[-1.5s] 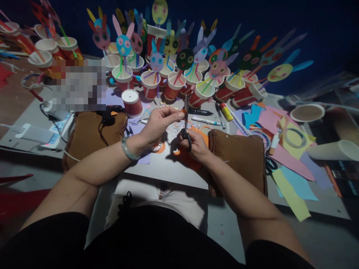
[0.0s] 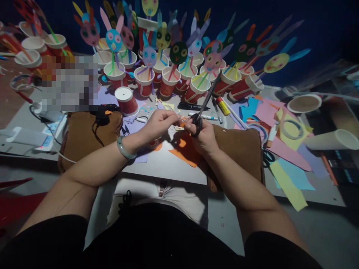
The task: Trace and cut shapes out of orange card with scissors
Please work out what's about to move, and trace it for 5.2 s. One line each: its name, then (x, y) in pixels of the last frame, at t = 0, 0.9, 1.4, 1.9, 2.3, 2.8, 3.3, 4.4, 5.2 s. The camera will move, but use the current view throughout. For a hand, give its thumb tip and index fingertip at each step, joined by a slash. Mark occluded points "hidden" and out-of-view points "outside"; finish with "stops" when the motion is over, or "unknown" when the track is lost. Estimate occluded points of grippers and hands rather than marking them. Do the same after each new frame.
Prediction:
black-handled scissors: (201, 111) (183, 124) (181, 125) (181, 125) (180, 125) (181, 126) (180, 125) (200, 112) (185, 122)
small orange card piece: (181, 122) (177, 111) (178, 111) (177, 111) (178, 111) (177, 110) (176, 110) (182, 124) (181, 115)
left hand: (183, 116)/(180, 126) (180, 111)/(174, 113) (179, 110)/(173, 113) (178, 111)/(173, 113) (178, 112)/(173, 113) (179, 111)/(172, 113) (178, 110)/(171, 111) (184, 120)/(179, 126) (180, 114)/(177, 116)
right hand: (184, 123)/(187, 128) (174, 143)/(177, 139) (175, 143)/(178, 141) (172, 141)/(179, 142) (172, 140)/(179, 142) (172, 140)/(180, 142) (173, 140)/(179, 142) (182, 125)/(185, 128) (179, 137)/(181, 137)

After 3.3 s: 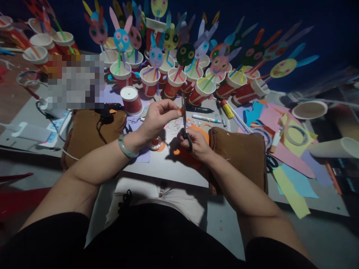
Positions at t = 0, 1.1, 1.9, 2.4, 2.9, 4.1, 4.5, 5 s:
black-handled scissors: (185, 127) (205, 114) (190, 123) (186, 126) (186, 126) (186, 124) (207, 115) (203, 114)
small orange card piece: (182, 111) (187, 126) (187, 117) (183, 112) (183, 112) (182, 111) (185, 120) (186, 127)
left hand: (184, 111)/(176, 112) (189, 122)/(184, 128) (186, 116)/(182, 117) (183, 113)/(179, 113) (183, 114)/(179, 113) (182, 111)/(177, 112) (183, 118)/(182, 121) (188, 127)/(183, 130)
right hand: (177, 142)/(183, 144) (187, 126)/(189, 129) (184, 138)/(185, 139) (181, 142)/(184, 143) (177, 143)/(184, 142) (177, 139)/(187, 141) (188, 125)/(190, 130) (185, 128)/(190, 131)

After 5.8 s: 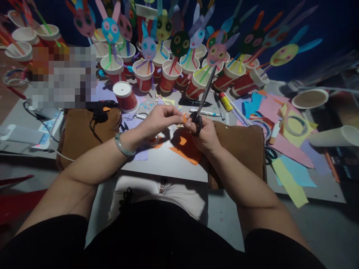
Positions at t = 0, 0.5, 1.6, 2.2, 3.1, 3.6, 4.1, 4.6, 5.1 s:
black-handled scissors: (201, 107) (182, 120) (182, 119) (182, 120) (197, 109) (200, 107) (185, 119) stops
small orange card piece: (185, 120) (178, 107) (176, 105) (176, 105) (183, 120) (185, 119) (178, 110) (177, 107) (177, 105)
left hand: (186, 119)/(181, 120) (178, 109)/(175, 110) (176, 106)/(172, 107) (176, 105)/(172, 107) (188, 113)/(180, 122) (187, 120)/(182, 121) (178, 109)/(175, 110) (174, 107)/(172, 109) (176, 107)/(174, 108)
right hand: (182, 122)/(186, 126) (175, 139)/(182, 136) (175, 138)/(183, 137) (174, 135)/(185, 136) (181, 123)/(188, 124) (183, 121)/(188, 123) (179, 137)/(184, 135) (176, 139)/(184, 137) (174, 138)/(184, 137)

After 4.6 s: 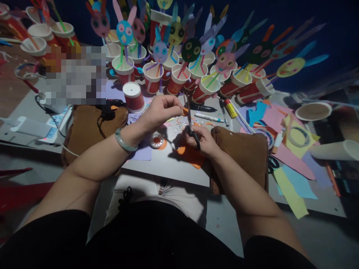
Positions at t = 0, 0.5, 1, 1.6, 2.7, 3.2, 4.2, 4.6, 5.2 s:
black-handled scissors: (190, 122) (190, 122) (192, 122) (192, 122) (191, 122) (191, 122) (190, 122) (190, 122) (227, 109)
left hand: (183, 110)/(180, 112) (185, 110)/(182, 111) (188, 110)/(183, 110) (191, 109)/(183, 110) (189, 109)/(182, 111) (187, 109)/(181, 110) (184, 106)/(180, 108) (184, 105)/(180, 108) (182, 113)/(181, 116)
right hand: (183, 142)/(190, 141) (180, 140)/(189, 140) (182, 139)/(188, 140) (183, 139)/(189, 140) (181, 140)/(189, 140) (181, 140)/(189, 140) (181, 141)/(189, 141) (181, 139)/(188, 140) (231, 112)/(207, 125)

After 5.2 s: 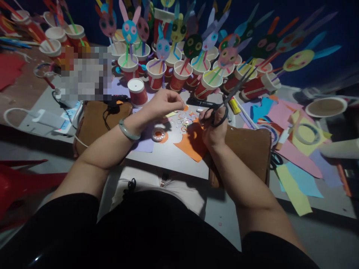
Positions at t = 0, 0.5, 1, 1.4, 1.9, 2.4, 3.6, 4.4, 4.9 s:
black-handled scissors: (225, 102) (224, 104) (245, 100) (245, 101) (242, 102) (241, 102) (239, 102) (240, 101) (243, 102)
left hand: (182, 107)/(182, 110) (157, 132)/(156, 134) (156, 134)/(155, 132) (157, 132)/(157, 127) (155, 134)/(156, 130) (154, 135)/(157, 133) (159, 137)/(163, 124) outside/(215, 247) unknown
right hand: (229, 105)/(207, 119) (221, 105)/(202, 117) (251, 99)/(218, 110) (246, 99)/(218, 111) (245, 100)/(216, 111) (249, 99)/(217, 110) (246, 101)/(214, 111) (236, 96)/(210, 107) (240, 95)/(212, 106)

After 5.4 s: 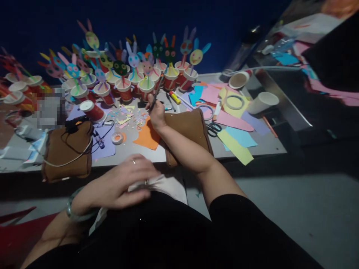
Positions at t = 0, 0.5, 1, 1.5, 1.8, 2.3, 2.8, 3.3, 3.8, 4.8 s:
black-handled scissors: (155, 96) (142, 104) (195, 107) (235, 157) (234, 153) (260, 155) (152, 146) (148, 122) (152, 119) (186, 113)
orange card sheet: (148, 134) (148, 134) (148, 134) (149, 123) (147, 126) (147, 126) (147, 126) (149, 126) (150, 126) (171, 111)
yellow paper strip: (235, 146) (235, 146) (235, 146) (235, 146) (228, 142) (249, 137) (135, 149) (140, 159) (144, 156) (148, 143)
left hand: (146, 192)/(163, 179) (152, 155)/(150, 141) (151, 154)/(150, 141) (157, 142)/(155, 132) (174, 168)/(175, 146) (182, 167)/(180, 147) (142, 146)/(147, 141) (142, 160)/(143, 145) (142, 154)/(147, 147) (141, 150)/(143, 137)
right hand: (148, 93)/(147, 107) (135, 104)/(146, 113) (192, 113)/(201, 113) (233, 159)/(243, 155) (234, 158)/(240, 155) (256, 151)/(268, 155) (152, 154)/(158, 152) (153, 123)/(155, 121) (155, 121)/(157, 118) (188, 118)/(192, 116)

